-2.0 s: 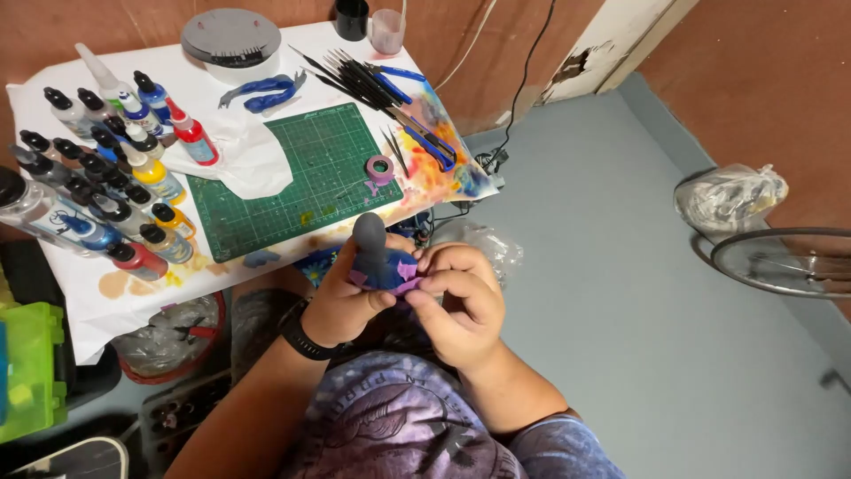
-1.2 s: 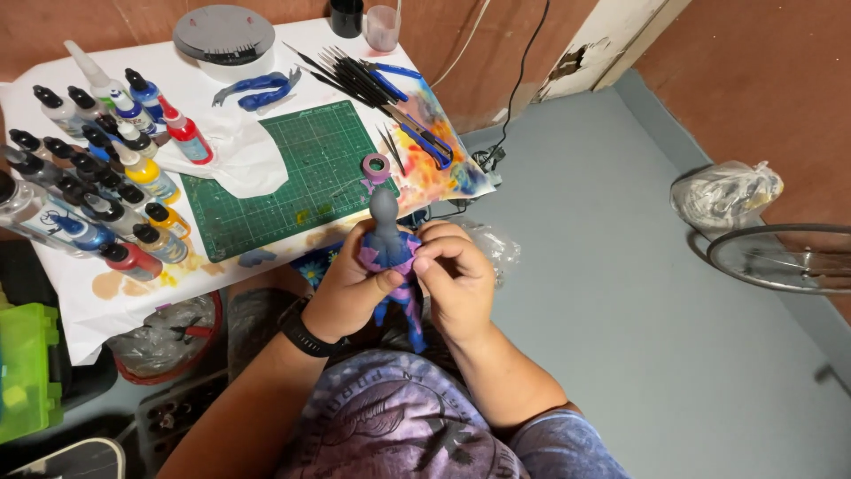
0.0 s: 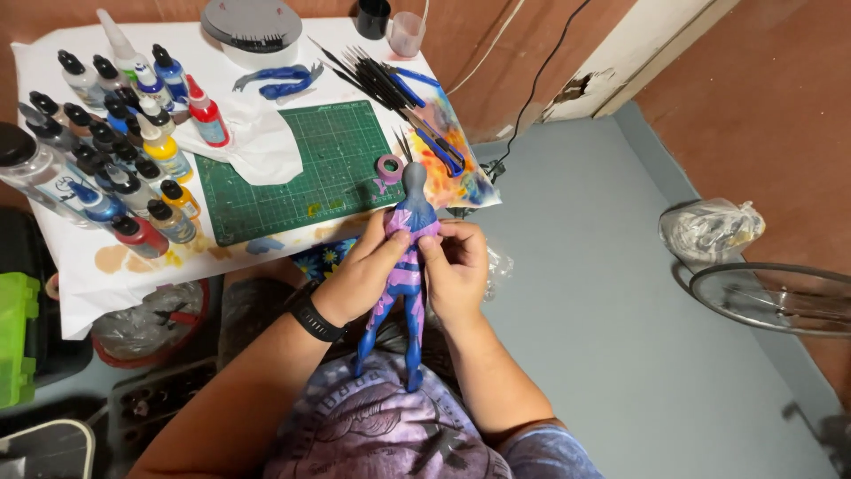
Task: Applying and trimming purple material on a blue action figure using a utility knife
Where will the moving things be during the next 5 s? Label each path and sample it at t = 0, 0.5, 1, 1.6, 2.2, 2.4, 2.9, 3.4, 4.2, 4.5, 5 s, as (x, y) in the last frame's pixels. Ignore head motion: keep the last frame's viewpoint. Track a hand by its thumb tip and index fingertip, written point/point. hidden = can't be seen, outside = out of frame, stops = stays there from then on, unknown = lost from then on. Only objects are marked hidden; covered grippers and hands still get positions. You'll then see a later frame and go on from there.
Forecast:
blue action figure with purple tape: (406, 262) (329, 209) (322, 160) (316, 149) stops
roll of purple masking tape: (388, 166) (388, 166) (385, 164) (387, 183) (384, 219) (379, 231) (375, 236) (376, 244) (360, 208) (365, 191) (371, 167)
piece of purple tape: hidden hidden hidden hidden hidden hidden (400, 255) (396, 265) (417, 249) (424, 244) (433, 229)
left hand: (408, 229)/(412, 198) (321, 172)/(323, 160) (328, 141)/(309, 124) (374, 200)/(388, 152) (392, 237)/(387, 218) (391, 245)/(378, 241) (382, 250)/(363, 254) (381, 267)/(361, 270) (363, 209)/(353, 215) (383, 182)/(377, 167) (424, 234)/(426, 228)
right hand: (424, 237)/(439, 230) (409, 183)/(408, 175) (390, 180)/(393, 172) (396, 193)/(393, 190) (399, 228)/(404, 221) (403, 236)/(407, 240) (417, 257)/(418, 263) (390, 270)/(391, 247) (399, 372)/(378, 366) (437, 258)/(427, 236) (464, 258)/(437, 220)

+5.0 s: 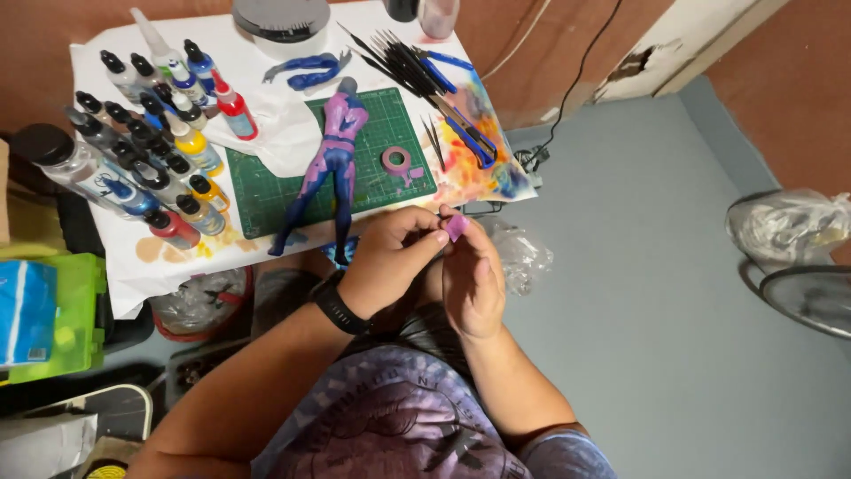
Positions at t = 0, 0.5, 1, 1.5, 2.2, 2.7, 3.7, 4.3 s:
blue action figure with purple tape: (335, 146) (335, 146) (343, 146) (346, 154) (393, 263) (404, 258) stops
piece of purple tape: (455, 228) (457, 239) (466, 234) (463, 225) (424, 237) (418, 243) stops
left hand: (446, 232)/(448, 226) (436, 245)/(436, 249) (362, 156)/(321, 131) (368, 178)/(335, 138) (427, 270)/(412, 238) (420, 256)/(413, 225) (410, 246)/(405, 249) (417, 254)/(408, 251)
right hand: (486, 260)/(459, 219) (482, 255)/(468, 222) (473, 233)/(478, 238) (471, 223)/(475, 227) (428, 235)/(437, 235) (425, 242)/(431, 239) (423, 246)/(426, 243) (429, 255)/(424, 247)

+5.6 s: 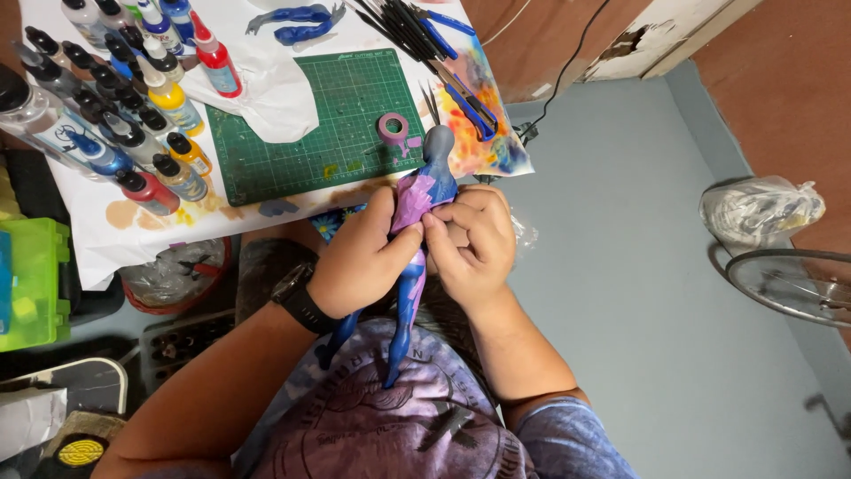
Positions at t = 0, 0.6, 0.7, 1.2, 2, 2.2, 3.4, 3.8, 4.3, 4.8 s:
blue action figure with purple tape: (411, 232) (446, 243) (436, 248) (392, 233) (333, 109) (330, 103) (330, 103) (330, 103) (330, 103) (331, 128)
roll of purple masking tape: (392, 126) (392, 126) (392, 126) (393, 124) (394, 119) (408, 140) (395, 193) (399, 200) (407, 157) (412, 126)
piece of purple tape: hidden hidden hidden hidden hidden hidden (416, 202) (411, 210) (453, 218) (488, 224)
left hand: (417, 227)/(398, 226) (423, 234)/(405, 229) (415, 226)/(403, 226) (403, 186)/(391, 184) (340, 93)/(318, 95) (389, 154)/(396, 97) (400, 199)/(384, 207) (402, 215)/(384, 223) (420, 138)/(413, 142) (347, 112)/(316, 99)
right hand: (430, 215)/(437, 212) (447, 207)/(463, 208) (424, 218)/(456, 206) (456, 182)/(473, 168) (399, 138)/(399, 131) (412, 154)/(410, 148) (438, 208)/(439, 209) (411, 215)/(416, 211) (464, 241)/(462, 237) (494, 225)/(498, 221)

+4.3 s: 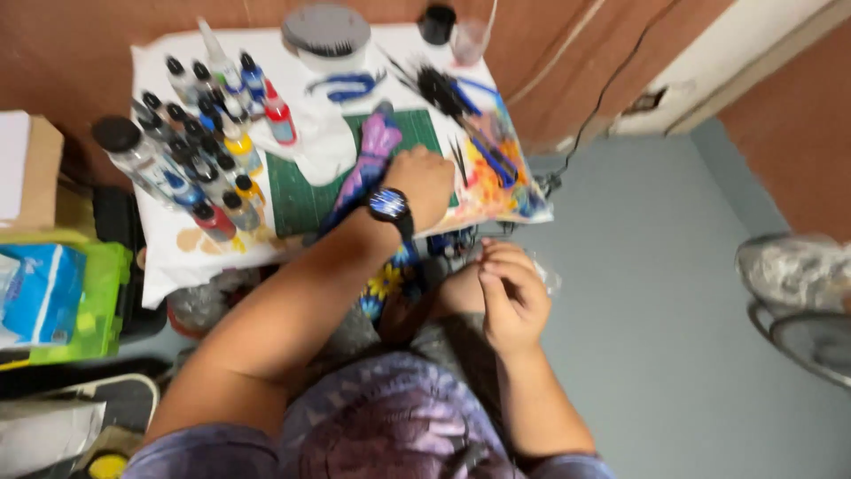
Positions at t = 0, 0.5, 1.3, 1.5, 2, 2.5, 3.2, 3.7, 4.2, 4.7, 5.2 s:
blue action figure with purple tape: (368, 165) (380, 162) (391, 154) (398, 176) (403, 205) (415, 207) (432, 224) (440, 227) (424, 211) (415, 205) (399, 190)
roll of purple masking tape: (435, 194) (442, 169) stops
piece of purple tape: (474, 250) (508, 259) (478, 197) (456, 182) (434, 184) (434, 187) hidden hidden hidden hidden hidden
left hand: (448, 180)/(442, 183) (385, 156)/(360, 145) (398, 145)/(380, 144) (399, 159)/(399, 159) (421, 201)/(421, 172) (427, 185)/(427, 176) (435, 204)/(442, 191) (437, 197)/(441, 199) (415, 180)/(420, 165) (407, 178)/(416, 158) (411, 187)/(411, 163)
right hand: (483, 271)/(482, 267) (513, 259)/(516, 256) (480, 194)/(485, 188) (463, 179)/(465, 175) (442, 185)/(439, 177) (441, 188)/(441, 179) (445, 200)/(482, 160) (446, 201)/(478, 163) (433, 250)/(427, 235) (418, 239)/(412, 225) (472, 273)/(459, 271)

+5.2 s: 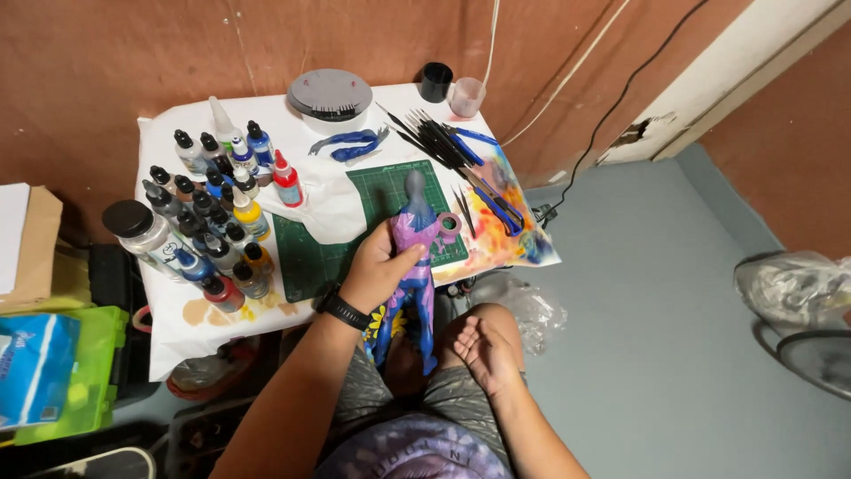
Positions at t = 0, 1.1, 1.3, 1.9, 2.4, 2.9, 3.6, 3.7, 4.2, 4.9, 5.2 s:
blue action figure with purple tape: (415, 262) (412, 265) (404, 240) (386, 207) (389, 210) (389, 210) (389, 210) (389, 210) (389, 210) (389, 210) (405, 211)
roll of purple masking tape: (448, 224) (448, 224) (448, 224) (449, 223) (453, 264) (458, 281) (449, 284) (454, 288) (452, 254) (450, 223) (450, 223)
piece of purple tape: hidden hidden hidden hidden hidden hidden (460, 289) (466, 291) (493, 297) (528, 306) (505, 296)
left hand: (421, 249)/(419, 224) (421, 241)/(421, 227) (416, 221)/(416, 224) (395, 190)/(370, 196) (445, 273)/(456, 239) (455, 296)/(459, 281) (446, 289)/(429, 299) (453, 299)/(435, 305) (457, 306)/(441, 311) (411, 195)/(388, 176) (398, 194)/(363, 178)
right hand: (480, 322)/(466, 320) (476, 311)/(467, 317) (473, 294)/(470, 288) (455, 234)/(455, 231) (464, 281)/(457, 268) (472, 282)/(475, 280) (466, 294)/(473, 279) (455, 294)/(462, 282) (469, 311)/(467, 314) (523, 304)/(529, 292) (511, 300)/(516, 289)

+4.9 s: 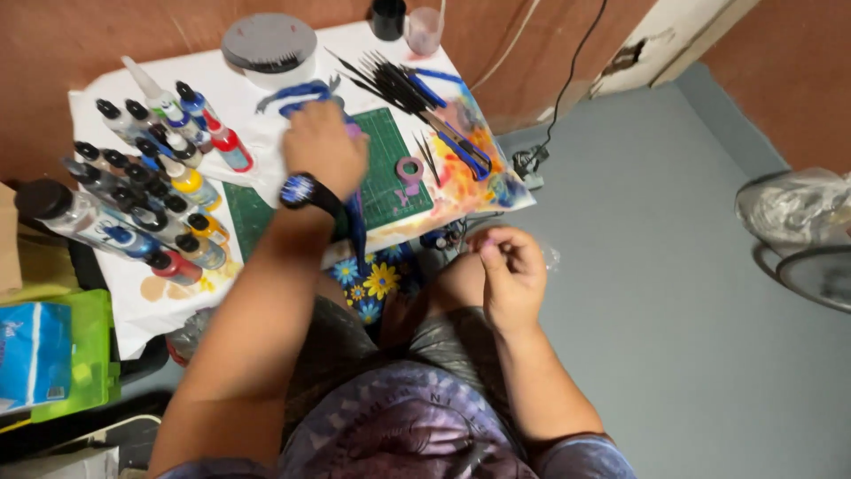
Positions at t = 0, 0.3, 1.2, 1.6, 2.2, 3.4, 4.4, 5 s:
blue action figure with purple tape: (354, 193) (344, 159) (408, 224) (459, 236) (474, 259) (472, 263) (475, 268) (469, 244)
piece of purple tape: (487, 247) (466, 240) (484, 247) (500, 204) (476, 218) (473, 214) (474, 233) (513, 266)
left hand: (366, 143)/(337, 125) (349, 144)/(311, 130) (385, 223)/(351, 201) (426, 251)/(415, 222) (413, 299)/(441, 261) (418, 305)/(440, 290) (417, 314)/(442, 276) (417, 308)/(434, 255)
right hand: (482, 246)/(488, 233) (473, 244)/(478, 232) (459, 296)/(508, 257) (471, 251)/(496, 207) (498, 249)/(459, 223) (487, 260)/(459, 220) (494, 259)/(455, 242) (511, 287)/(525, 270)

